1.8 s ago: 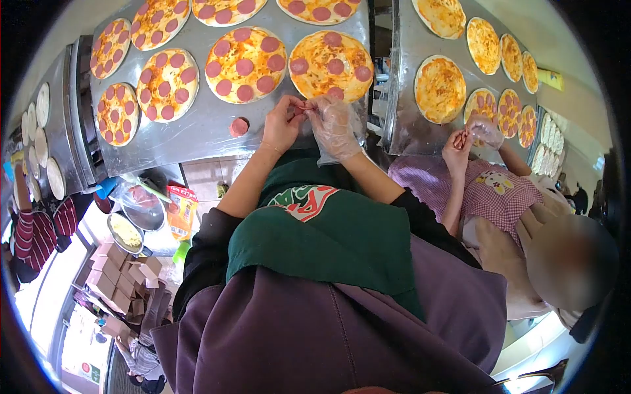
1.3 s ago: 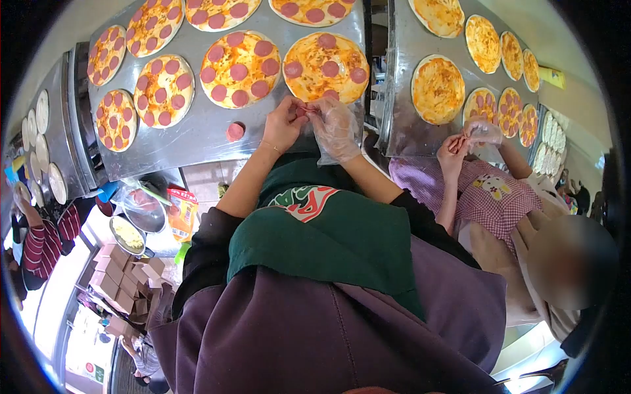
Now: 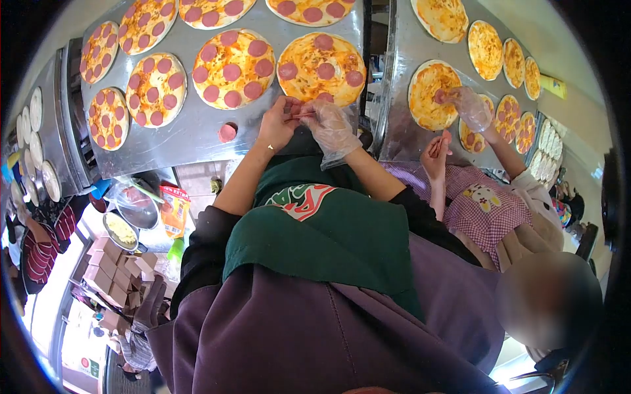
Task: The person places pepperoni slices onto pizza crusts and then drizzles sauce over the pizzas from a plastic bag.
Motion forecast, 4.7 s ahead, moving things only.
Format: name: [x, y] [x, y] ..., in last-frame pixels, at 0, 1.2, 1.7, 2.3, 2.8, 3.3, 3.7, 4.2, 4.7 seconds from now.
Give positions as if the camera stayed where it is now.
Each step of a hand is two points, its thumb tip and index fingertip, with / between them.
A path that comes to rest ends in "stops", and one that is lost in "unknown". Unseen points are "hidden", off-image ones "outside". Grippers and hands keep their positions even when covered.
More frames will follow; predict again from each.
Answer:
handful of pepperoni slices: [299, 113] [280, 111] [280, 102] [286, 108] [293, 111] [300, 110] [301, 110] [293, 102] [290, 103]
pepperoni slice: hidden hidden hidden hidden hidden hidden hidden [330, 82] [347, 55]
left hand: [301, 121]/[298, 103] [282, 114]/[272, 105] [282, 111]/[276, 99] [288, 115]/[287, 102] [293, 117]/[293, 103] [298, 116]/[299, 101] [303, 119]/[304, 102] [292, 103]/[290, 90] [291, 105]/[290, 90]
right hand: [303, 120]/[304, 114] [314, 67]/[298, 51] [289, 107]/[279, 95] [294, 112]/[293, 104] [298, 113]/[299, 106] [300, 113]/[303, 108] [305, 113]/[305, 108] [331, 87]/[326, 86] [357, 57]/[362, 49]

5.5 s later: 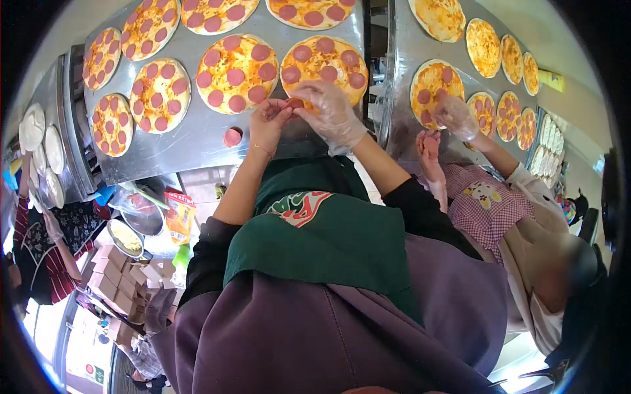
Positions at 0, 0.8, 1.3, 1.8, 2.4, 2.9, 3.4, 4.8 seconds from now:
handful of pepperoni slices: [293, 104] [287, 129] [291, 128] [279, 121] [277, 123] [274, 125] [288, 126] [303, 126]
left hand: [289, 107]/[286, 104] [279, 124]/[286, 121] [280, 123]/[288, 120] [276, 120]/[273, 111] [276, 120]/[273, 114] [270, 123]/[269, 120] [282, 121]/[288, 117] [303, 126]/[307, 112]
right hand: [297, 109]/[294, 95] [292, 132]/[292, 126] [295, 134]/[295, 127] [307, 106]/[307, 102] [315, 109]/[307, 95] [314, 113]/[305, 101] [296, 130]/[289, 119] [351, 100]/[353, 95]

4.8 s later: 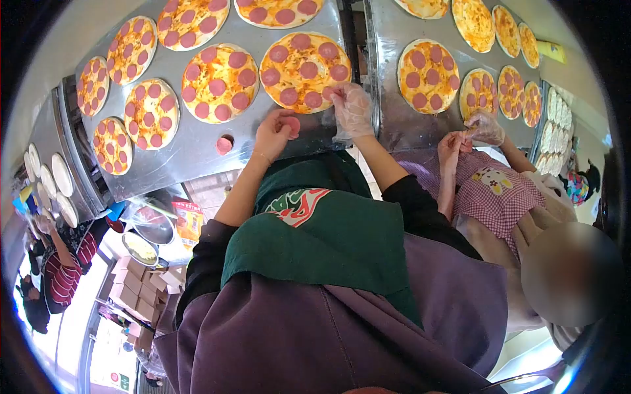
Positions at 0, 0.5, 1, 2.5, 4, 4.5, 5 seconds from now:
handful of pepperoni slices: [290, 126] hidden hidden [278, 169] outside hidden hidden
short stack of pepperoni slices: [224, 145] [224, 145] [224, 145] [226, 141] [232, 153] [219, 175] [199, 235]
left hand: [289, 126]/[291, 111] [303, 132]/[309, 102] [289, 128]/[286, 97] [232, 149]/[217, 133] [241, 153]/[231, 142] [222, 181]/[213, 173] [195, 238]/[193, 238]
right hand: [334, 93]/[336, 88] [338, 108]/[331, 96] [327, 118]/[316, 102] [277, 173]/[277, 164] outside [341, 12]/[345, 1] [200, 221]/[193, 219]

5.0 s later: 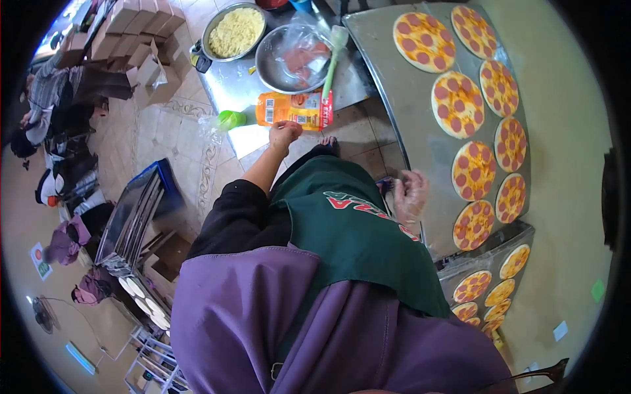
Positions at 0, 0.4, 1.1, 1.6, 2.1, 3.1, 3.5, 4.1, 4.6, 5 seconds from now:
short stack of pepperoni slices: [286, 126] [284, 92] [280, 70] stops
left hand: [296, 128]/[288, 122] [276, 89]/[270, 85] [303, 159]/[304, 157] [281, 200]/[294, 189] [228, 165]/[241, 157] [243, 170]/[248, 164] [245, 173]/[251, 162] [217, 127]/[217, 122] [220, 123]/[213, 122] [215, 122]/[213, 127]
right hand: [404, 182]/[409, 175] [376, 158]/[378, 147] [353, 165]/[353, 153] [342, 197]/[343, 187] [324, 234]/[327, 226] [180, 171]/[178, 176] [196, 151]/[189, 161] [250, 160]/[250, 157] [236, 158]/[238, 145] [232, 151]/[235, 139]

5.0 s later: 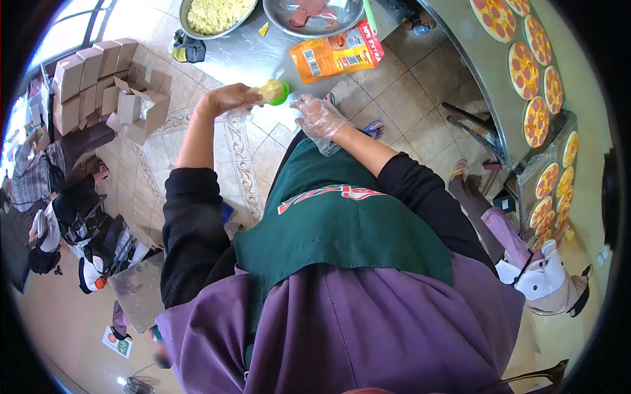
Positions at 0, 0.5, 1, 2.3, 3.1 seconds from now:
clear plastic bag of white sauce: [269, 91] [266, 90] [246, 88] hidden hidden
left hand: [263, 96]/[258, 105] [257, 97]/[257, 104] [227, 97]/[234, 106] unknown
right hand: [298, 122]/[292, 107] [293, 120]/[292, 102] [289, 106]/[293, 84] unknown

